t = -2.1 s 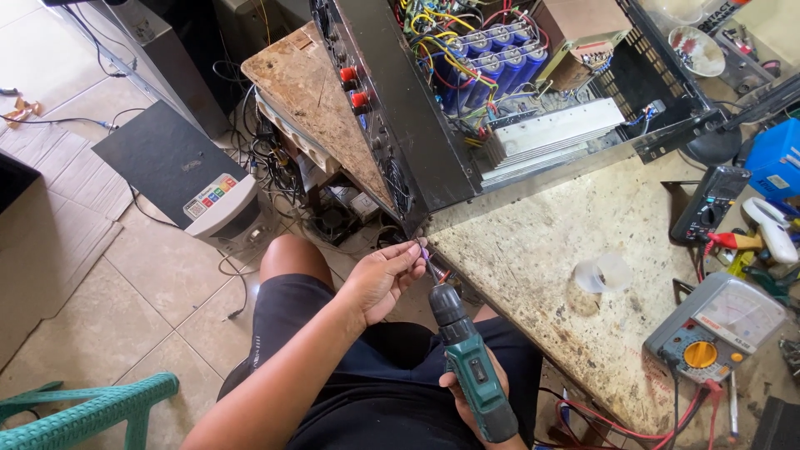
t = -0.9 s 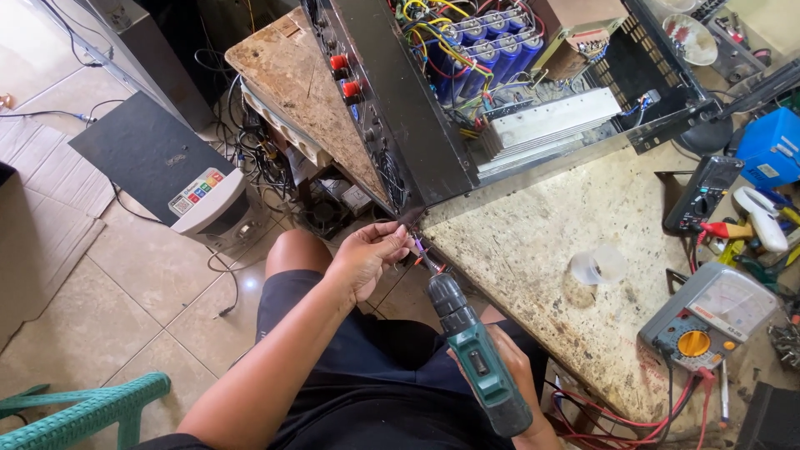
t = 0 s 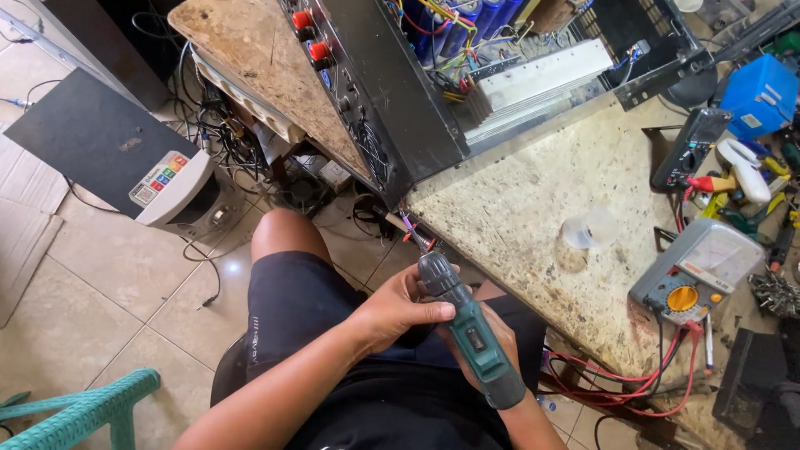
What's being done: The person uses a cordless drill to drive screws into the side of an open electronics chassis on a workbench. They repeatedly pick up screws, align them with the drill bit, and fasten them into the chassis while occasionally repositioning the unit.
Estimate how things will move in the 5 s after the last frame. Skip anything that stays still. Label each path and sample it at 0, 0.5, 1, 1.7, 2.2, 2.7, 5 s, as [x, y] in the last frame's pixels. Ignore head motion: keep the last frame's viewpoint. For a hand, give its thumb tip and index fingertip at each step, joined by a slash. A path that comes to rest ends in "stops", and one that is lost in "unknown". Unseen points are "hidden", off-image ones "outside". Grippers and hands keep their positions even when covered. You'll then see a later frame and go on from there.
green cordless drill: [471, 333] [469, 336] [478, 338] [471, 351] [513, 369] [525, 344] [584, 301]
open black amplifier chassis: [481, 31] [481, 31] [481, 31] [463, 25] [478, 10] [478, 10] [443, 39]
left hand: [451, 310]/[459, 274] [437, 310]/[460, 266] [388, 92]/[398, 69] [379, 102]/[399, 95] [417, 206]/[411, 153] [421, 210]/[430, 176] outside
right hand: [441, 329]/[451, 302] [439, 331]/[449, 312] [447, 330]/[454, 320] [440, 326]/[447, 313] [483, 376]/[491, 365] [518, 344]/[512, 338] [645, 327]/[650, 324]

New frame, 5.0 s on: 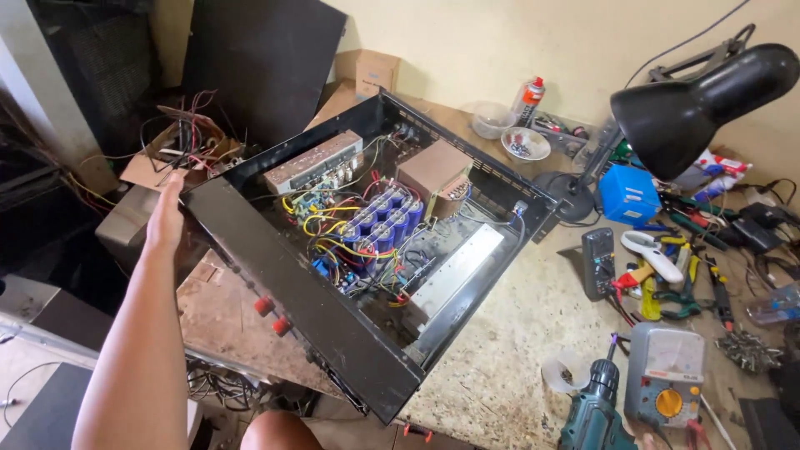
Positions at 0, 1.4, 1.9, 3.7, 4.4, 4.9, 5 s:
green cordless drill: [594, 413] [594, 423] [594, 423] [594, 423] outside outside outside
open black amplifier chassis: [372, 238] [400, 268] [409, 271] [365, 243] stops
small clear plastic cup: [565, 373] [565, 373] [565, 373] [565, 373] [565, 373] [582, 376] [588, 390]
left hand: [176, 176]/[178, 176] [178, 309]/[217, 315] [296, 116]/[289, 123] unknown
right hand: [657, 429]/[659, 422] [547, 260]/[544, 257] [607, 384]/[592, 373] [639, 429]/[642, 379] outside/[658, 446] outside outside

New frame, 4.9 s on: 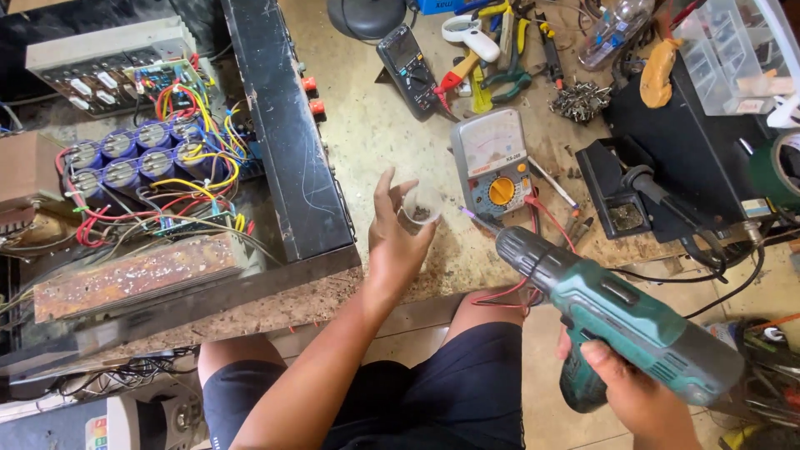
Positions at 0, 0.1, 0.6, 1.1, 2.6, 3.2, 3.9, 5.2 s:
green cordless drill: [612, 315] [611, 310] [542, 287] [582, 290] [551, 442] [509, 401] [509, 376] [446, 362]
small clear plastic cup: [422, 205] [429, 215] [431, 226] [425, 215] stops
small dark screw: hidden hidden hidden [433, 207] [359, 383] [346, 358] [346, 360] [360, 252]
left hand: [438, 221]/[390, 167] [440, 231]/[396, 177] [439, 238]/[406, 188] [442, 238]/[402, 191] [355, 384]/[355, 362] [347, 356]/[349, 338] [342, 359]/[340, 342] [359, 271]/[365, 249]
right hand: [580, 341]/[562, 350] [573, 340]/[562, 341] [521, 323]/[532, 298] [549, 320]/[544, 336] [507, 444]/outside [488, 384]/outside [527, 405]/[466, 379] [456, 364]/[438, 350]

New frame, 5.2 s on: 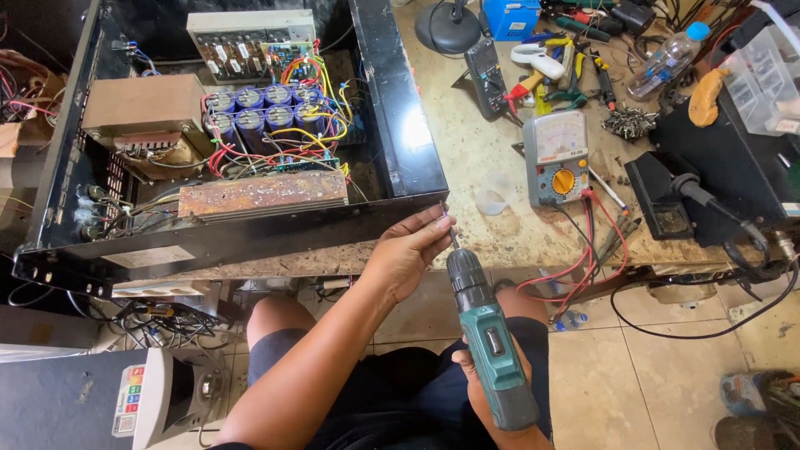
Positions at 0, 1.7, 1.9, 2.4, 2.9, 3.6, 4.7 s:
green cordless drill: [492, 344] [477, 340] [486, 339] [485, 339] [489, 341] [502, 349] [503, 371]
small dark screw: [445, 210] hidden hidden hidden hidden hidden [398, 261]
left hand: [445, 223]/[447, 211] [437, 202]/[424, 192] [430, 202]/[424, 192] [432, 200]/[425, 192] [434, 202]/[425, 194] [438, 209]/[452, 202] [394, 260]/[396, 260]
right hand: [504, 343]/[487, 329] [448, 339]/[466, 352] [461, 334]/[468, 337] [459, 337]/[469, 328] [458, 339]/[468, 336] [469, 352]/[479, 348] [459, 376]/[485, 406]

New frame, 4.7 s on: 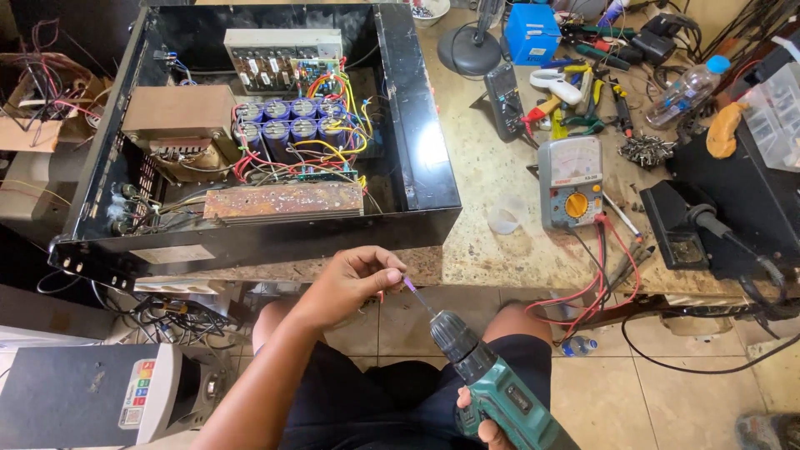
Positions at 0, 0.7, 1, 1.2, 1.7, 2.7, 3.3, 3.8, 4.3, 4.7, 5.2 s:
green cordless drill: [504, 394] [534, 387] [475, 374] [467, 368] [458, 365] [445, 364] [633, 366] [644, 292] [620, 287] [660, 309] [667, 303]
small clear plastic cup: [505, 215] [505, 215] [505, 215] [505, 215] [505, 215] [505, 215] [505, 215] [510, 229] [512, 230] [505, 223] [505, 223]
small dark screw: [402, 275] [419, 283] [426, 235] [428, 227] [421, 222] hidden hidden hidden hidden hidden hidden
left hand: [399, 274]/[401, 274] [417, 278]/[419, 275] [425, 241]/[437, 232] [425, 238]/[435, 227] [420, 237]/[428, 235] [389, 225]/[410, 209] [506, 265]/[483, 212] [507, 240]/[496, 184] [505, 244]/[505, 189] [512, 242]/[503, 193] [516, 219]/[515, 205]
right hand: [459, 395]/[483, 429] [515, 401]/[484, 370] [446, 383]/[469, 375] [431, 373]/[455, 377] [422, 370]/[450, 376] [414, 370]/[448, 377] [596, 369]/[575, 380] [619, 324]/[623, 293] [598, 318]/[601, 291] [628, 341]/[644, 311] [639, 325]/[633, 328]

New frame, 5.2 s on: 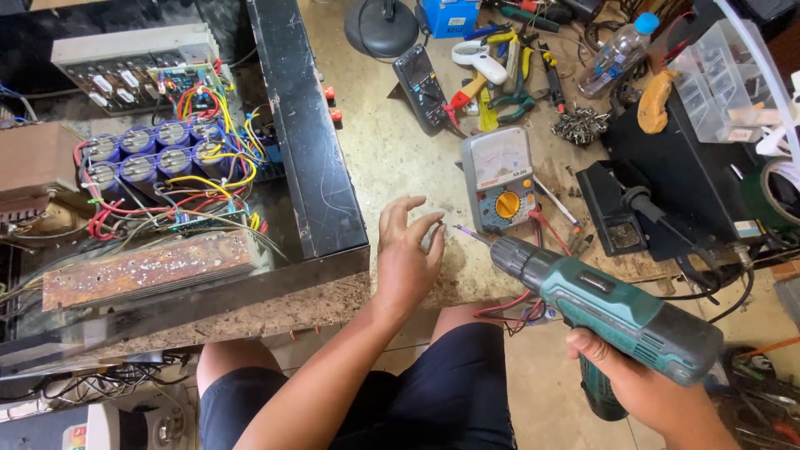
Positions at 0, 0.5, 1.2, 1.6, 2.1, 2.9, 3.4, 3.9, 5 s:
green cordless drill: [602, 306] [628, 372] [553, 440] outside [380, 434] [404, 407] [407, 405] [409, 405] [410, 398]
small dark screw: [450, 225] [452, 278] [402, 349] [363, 346] [339, 305] [368, 276] [369, 273] stops
left hand: [443, 229]/[440, 213] [449, 281]/[455, 264] [400, 339]/[402, 349] [364, 333]/[363, 343] [345, 324]/[365, 322] [374, 309]/[391, 308] stops
right hand: [575, 335]/[572, 334] [596, 394]/[573, 407] [566, 439]/[523, 425] outside [390, 423]/[396, 394] [380, 414]/[410, 385] [382, 412]/[411, 384] [383, 413]/[414, 382] [384, 405]/[412, 379]

